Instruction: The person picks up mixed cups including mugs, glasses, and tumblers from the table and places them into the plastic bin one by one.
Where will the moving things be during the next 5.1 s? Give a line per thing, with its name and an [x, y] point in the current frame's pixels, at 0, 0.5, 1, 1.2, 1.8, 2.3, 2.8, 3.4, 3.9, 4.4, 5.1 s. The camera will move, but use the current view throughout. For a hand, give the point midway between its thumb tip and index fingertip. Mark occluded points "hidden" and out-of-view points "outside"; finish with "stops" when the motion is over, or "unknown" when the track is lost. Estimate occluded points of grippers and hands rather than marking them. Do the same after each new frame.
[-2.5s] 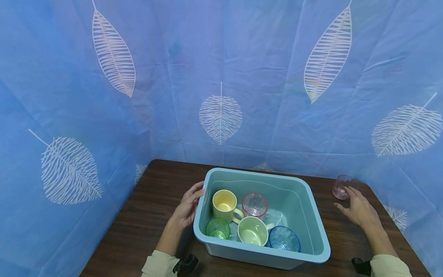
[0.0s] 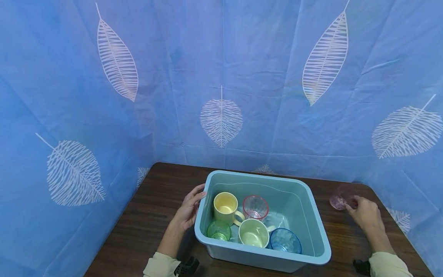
translucent pink plastic tumbler: [343, 198] [346, 197] [347, 189] [346, 184] [339, 180] [340, 180] [338, 182] [334, 182] [329, 181] [328, 179] [320, 180]
right hand: [356, 203] [354, 202] [357, 194] [357, 191] [353, 185] [355, 185] [356, 179] [349, 179] [346, 177] [345, 175] [338, 174]

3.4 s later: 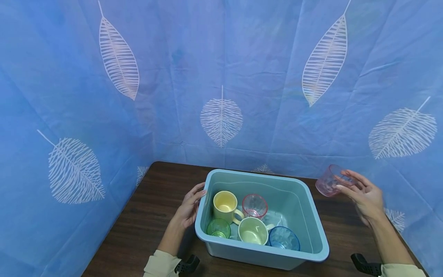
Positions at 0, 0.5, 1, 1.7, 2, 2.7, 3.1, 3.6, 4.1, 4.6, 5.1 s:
translucent pink plastic tumbler: [332, 181] [327, 181] [326, 179] [319, 179] [315, 181] [303, 186] [299, 191] [296, 195] [293, 195] [290, 196] [287, 197]
right hand: [347, 178] [344, 177] [343, 175] [336, 173] [332, 174] [319, 179] [313, 186] [306, 190] [302, 190] [296, 193] [292, 196]

